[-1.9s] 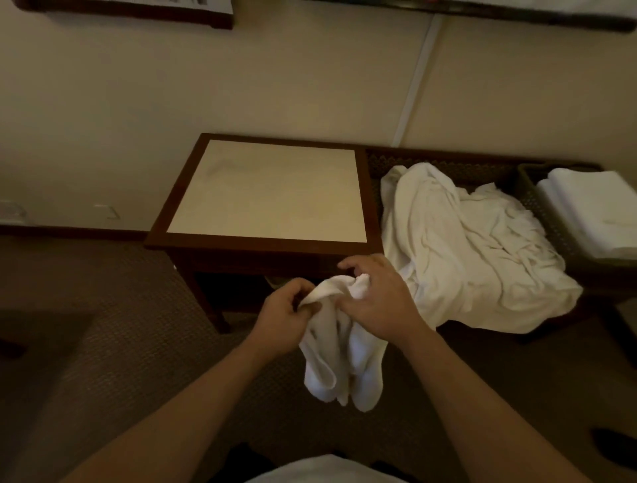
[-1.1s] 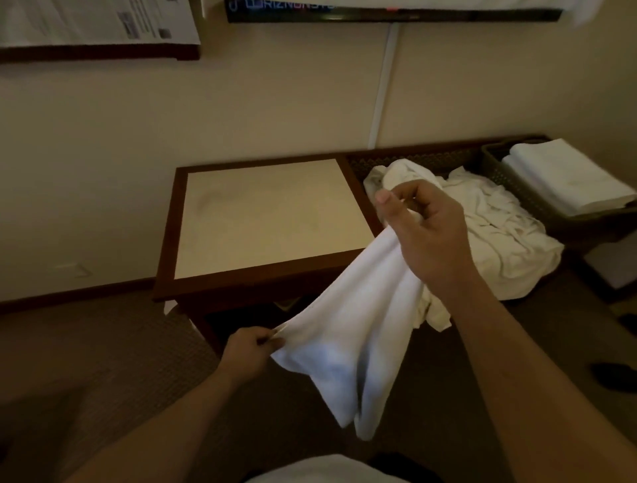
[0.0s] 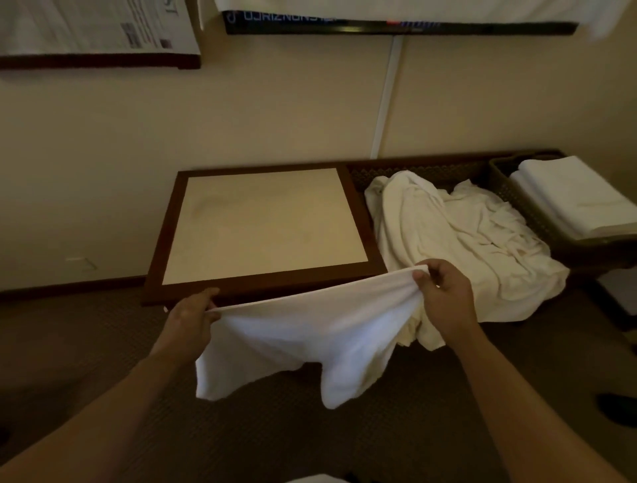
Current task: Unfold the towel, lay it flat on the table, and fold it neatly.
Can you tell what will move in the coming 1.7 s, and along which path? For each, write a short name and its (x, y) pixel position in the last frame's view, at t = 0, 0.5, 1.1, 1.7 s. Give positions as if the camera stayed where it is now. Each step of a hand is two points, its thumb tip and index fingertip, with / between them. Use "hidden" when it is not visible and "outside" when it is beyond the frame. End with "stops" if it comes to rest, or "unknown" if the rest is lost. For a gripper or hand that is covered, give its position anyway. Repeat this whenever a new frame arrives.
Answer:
white towel with gold hotel lettering: (314, 329) (346, 342) (305, 293) (291, 214)
left hand: (212, 313)/(217, 297) (239, 320)/(245, 328) (224, 251)/(219, 265) (244, 156)/(235, 164)
right hand: (419, 270)/(418, 264) (455, 267)/(452, 264) (414, 242)/(413, 241) (381, 153)/(382, 156)

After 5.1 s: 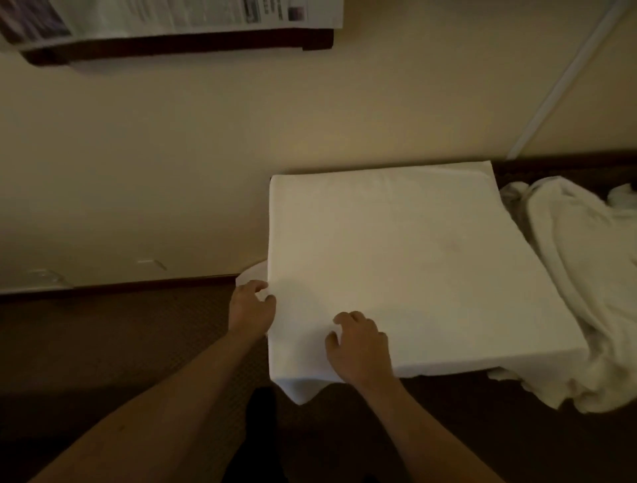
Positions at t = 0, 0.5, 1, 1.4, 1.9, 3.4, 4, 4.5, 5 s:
white towel with gold hotel lettering: (408, 274) (387, 258) (361, 250) (413, 255) (443, 266) (434, 227) (429, 233) (430, 231) (431, 236)
left hand: (271, 295)/(264, 283) (284, 214)/(270, 217) (251, 194)/(255, 202) (321, 144)/(323, 140) (476, 187)/(463, 177) (389, 176)/(388, 154) (380, 164)/(370, 172) (371, 165)/(354, 169) (368, 183)/(359, 175)
right hand: (331, 330)/(335, 318) (260, 288)/(283, 278) (272, 249)/(267, 257) (343, 202)/(340, 217) (506, 245)/(511, 256) (459, 166)/(456, 156) (465, 163)/(465, 170) (467, 164)/(470, 171) (467, 172)/(476, 165)

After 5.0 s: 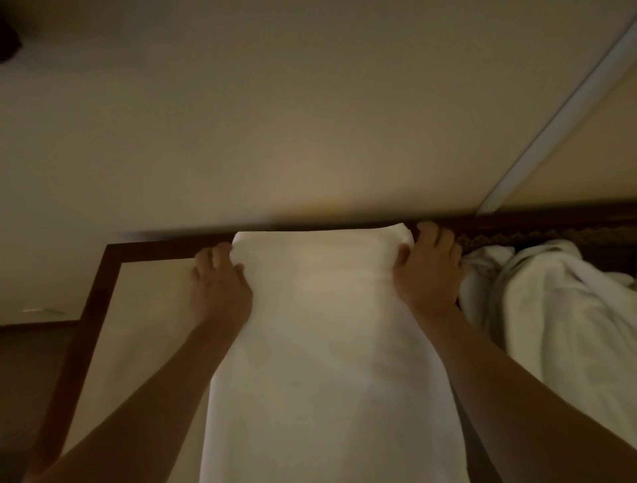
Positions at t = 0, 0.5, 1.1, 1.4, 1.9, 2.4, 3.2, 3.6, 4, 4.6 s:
white towel with gold hotel lettering: (328, 368) (331, 397) outside outside outside outside (337, 456) (338, 464) outside outside
left hand: (240, 267)/(229, 251) (249, 283)/(229, 254) outside outside outside outside outside outside outside outside
right hand: (404, 249)/(422, 236) (383, 271)/(403, 239) outside outside outside outside outside outside outside outside

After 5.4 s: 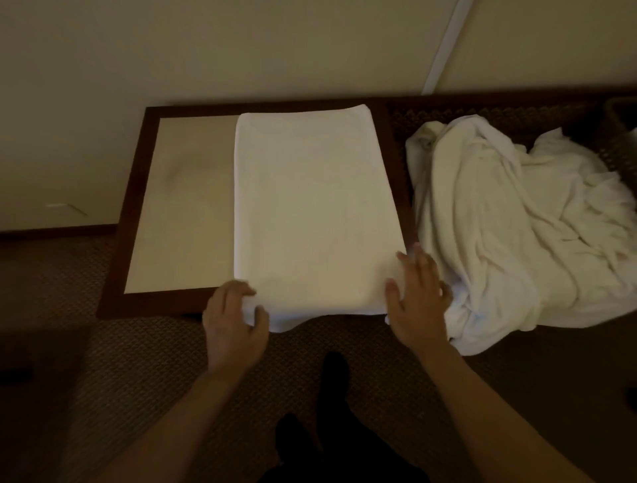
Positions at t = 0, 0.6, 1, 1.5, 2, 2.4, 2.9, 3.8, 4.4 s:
white towel with gold hotel lettering: (314, 219) (318, 212) (315, 211) (310, 181) (306, 178) (309, 198) (311, 203) (311, 224) (313, 226)
left hand: (260, 307)/(253, 293) (266, 266)/(250, 236) (274, 202)/(245, 188) (263, 123)/(253, 111) (259, 91)/(252, 107) (238, 126)/(233, 115) (239, 258)/(227, 246) (229, 316)/(239, 315) (241, 314)/(247, 320)
right hand: (391, 280)/(400, 254) (361, 262)/(369, 231) (348, 198)/(360, 173) (333, 124)/(349, 103) (336, 83)/(348, 104) (367, 116)/(369, 114) (387, 231)/(393, 225) (402, 299)/(402, 313) (403, 305)/(405, 314)

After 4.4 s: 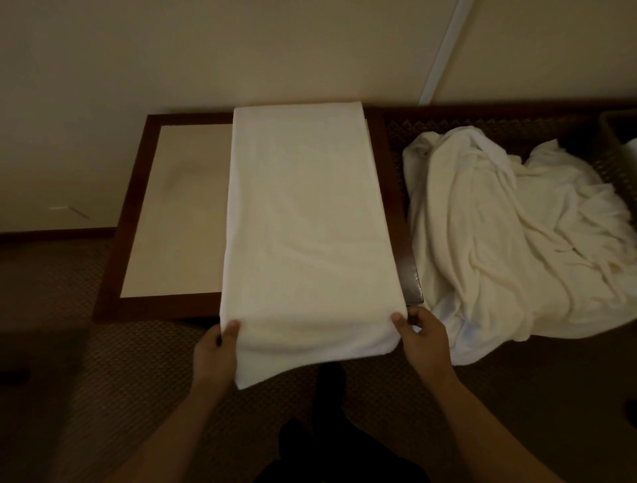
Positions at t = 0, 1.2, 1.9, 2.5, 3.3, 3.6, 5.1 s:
white towel with gold hotel lettering: (307, 234) (300, 249) (283, 283) (296, 194) (296, 191) (292, 193) (292, 202)
left hand: (233, 321)/(240, 326) (222, 358)/(204, 336) (185, 395)/(194, 368) (210, 172)/(211, 177) (217, 238)/(209, 231) (235, 296)/(241, 255) (264, 178)/(262, 163)
right hand: (394, 314)/(396, 323) (364, 341)/(375, 328) (393, 427)/(375, 377) (359, 177)/(371, 176) (362, 239)/(384, 229) (338, 305)/(344, 249) (340, 173)/(351, 152)

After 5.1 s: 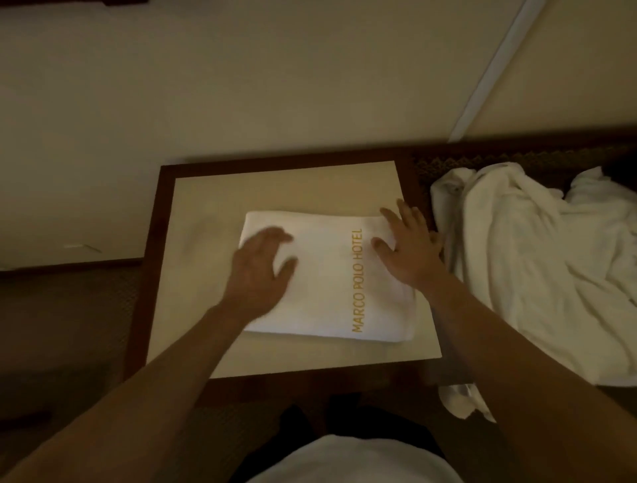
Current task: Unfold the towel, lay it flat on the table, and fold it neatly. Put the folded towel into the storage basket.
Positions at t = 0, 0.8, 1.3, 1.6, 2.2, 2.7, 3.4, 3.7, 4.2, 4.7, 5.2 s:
white towel with gold hotel lettering: (323, 276) (309, 300) (390, 409) outside outside outside outside outside outside stops
crumpled white towel: (527, 274) (527, 274) (527, 274) (527, 274) (527, 274) (527, 274) (527, 274) (527, 274) (527, 274) (527, 274) (608, 221)
left hand: (294, 257)/(290, 237) (277, 319)/(267, 316) (378, 429)/(360, 368) outside/(582, 464) outside outside outside outside outside (625, 215)/(615, 207) outside
right hand: (374, 239)/(383, 211) (331, 325)/(350, 322) (426, 468)/(457, 453) outside outside outside outside outside outside outside outside

